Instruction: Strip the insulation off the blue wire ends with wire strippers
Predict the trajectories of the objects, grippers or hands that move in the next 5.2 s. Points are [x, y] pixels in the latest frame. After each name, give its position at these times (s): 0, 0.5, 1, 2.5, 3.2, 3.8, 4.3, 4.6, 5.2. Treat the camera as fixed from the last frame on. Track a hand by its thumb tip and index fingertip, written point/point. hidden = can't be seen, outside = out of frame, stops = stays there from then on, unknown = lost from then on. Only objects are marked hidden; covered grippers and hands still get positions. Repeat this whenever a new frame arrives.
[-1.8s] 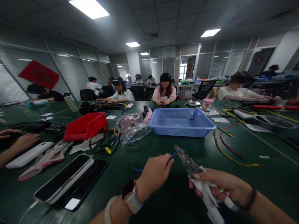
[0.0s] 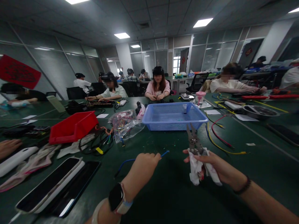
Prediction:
blue wire: [161, 156] [168, 160] [165, 157] [141, 164] [169, 164] [157, 186] [156, 196] [156, 198] [158, 200]
wire strippers with white-wrapped handles: [198, 154] [197, 154] [199, 146] [191, 155] [192, 157] [193, 158] [191, 158] stops
left hand: [158, 161]/[159, 161] [169, 162]/[172, 165] [167, 157]/[170, 160] [170, 166]/[171, 162] [169, 165]/[175, 169] [173, 175]/[181, 184] [176, 179]/[181, 185] [178, 180]/[181, 183] [179, 184]/[183, 188]
right hand: [194, 156]/[185, 151] [192, 156]/[184, 151] [197, 151]/[194, 139] [200, 160]/[189, 145] [198, 154]/[194, 149] [198, 154]/[193, 150] [201, 155]/[189, 146] [202, 159]/[186, 143] [200, 158]/[188, 147]

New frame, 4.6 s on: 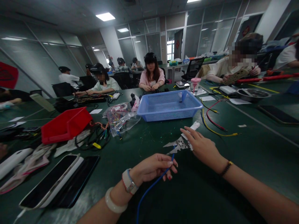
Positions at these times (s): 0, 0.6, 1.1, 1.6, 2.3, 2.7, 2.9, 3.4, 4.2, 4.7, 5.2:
blue wire: [155, 182] [156, 183] [156, 183] [157, 183] [159, 186] [166, 186] [168, 186] [167, 189] [170, 189] [169, 189] [167, 191]
left hand: [174, 164]/[177, 166] [175, 168]/[180, 171] [175, 168]/[179, 172] [175, 170]/[180, 175] [177, 171]/[180, 173] [178, 167]/[179, 168] [179, 167]/[180, 168] [178, 166]/[179, 167] [181, 173]/[183, 174] stops
right hand: [197, 144]/[182, 130] [195, 143]/[184, 134] [195, 142]/[184, 133] [192, 141]/[186, 136] [197, 143]/[184, 134] [195, 147]/[181, 134] [193, 147]/[181, 135] [190, 146]/[182, 135] [190, 144]/[184, 141] [196, 144]/[183, 134] [195, 145]/[183, 133]

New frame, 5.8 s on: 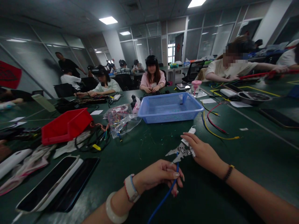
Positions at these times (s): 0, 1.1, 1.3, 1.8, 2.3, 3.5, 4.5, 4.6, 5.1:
left hand: [180, 176]/[183, 179] [179, 176]/[183, 180] [178, 176]/[183, 180] [179, 178]/[183, 183] [181, 174]/[180, 174] [179, 177]/[180, 177] [180, 181]/[184, 183] [180, 182]/[184, 184] [180, 182]/[185, 186]
right hand: [195, 151]/[181, 137] [195, 146]/[185, 138] [194, 147]/[183, 138] [193, 146]/[186, 142] [195, 147]/[184, 138] [193, 149]/[184, 140] [194, 147]/[185, 140] [194, 147]/[185, 141] [193, 147]/[187, 142]

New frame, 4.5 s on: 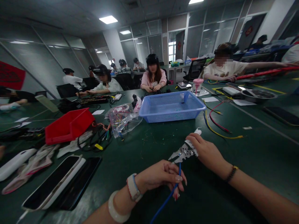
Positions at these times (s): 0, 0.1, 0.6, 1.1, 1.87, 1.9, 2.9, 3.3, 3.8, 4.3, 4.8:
blue wire: [169, 197] [169, 198] [168, 199] [167, 197] [169, 197] [169, 197] [165, 197] [163, 195] stops
left hand: [182, 181]/[186, 183] [182, 182]/[186, 184] [182, 182]/[187, 186] [181, 183]/[187, 186] [182, 183]/[186, 186] [182, 182]/[186, 186] [182, 183]/[188, 186] [180, 184]/[187, 186] [180, 184]/[186, 188] [180, 184]/[185, 188] [180, 186]/[186, 190]

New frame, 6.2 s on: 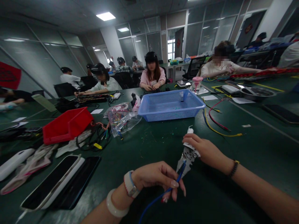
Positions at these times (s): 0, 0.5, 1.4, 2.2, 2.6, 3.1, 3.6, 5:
blue wire: [160, 197] [159, 196] [160, 195] [160, 187] [158, 183] [158, 183] [160, 184] [155, 174]
wire strippers with white-wrapped handles: [189, 152] [189, 152] [189, 152] [203, 130] [203, 106] [195, 89] [188, 127] [193, 151]
left hand: [177, 186]/[184, 192] [176, 186]/[184, 191] [178, 185]/[184, 190] [177, 176]/[181, 180] [176, 169]/[180, 171] [174, 167]/[178, 168] [172, 158]/[170, 158] [166, 147]/[170, 150]
right hand: [193, 149]/[183, 143] [193, 150]/[183, 144] [194, 149]/[186, 145] [208, 128]/[204, 124] [214, 104]/[208, 101] [204, 85]/[199, 83] [195, 132]/[186, 123] [193, 164]/[195, 165]

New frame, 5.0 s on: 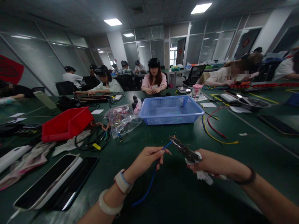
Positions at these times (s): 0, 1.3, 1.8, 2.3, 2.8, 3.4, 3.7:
blue wire: [154, 177] [158, 143] [160, 146] [166, 151] stops
wire strippers with white-wrapped handles: [192, 157] [182, 165] [196, 141] [188, 145] stops
left hand: [165, 151]/[169, 155] [160, 145]/[162, 150] [162, 146]/[163, 154] [167, 152]/[167, 161] [168, 153]/[168, 162] stops
right hand: [191, 170]/[193, 171] [182, 172]/[170, 175] [191, 147]/[185, 146] [195, 148]/[185, 133] [196, 149]/[185, 133] [194, 144]/[188, 138] [191, 144]/[189, 140]

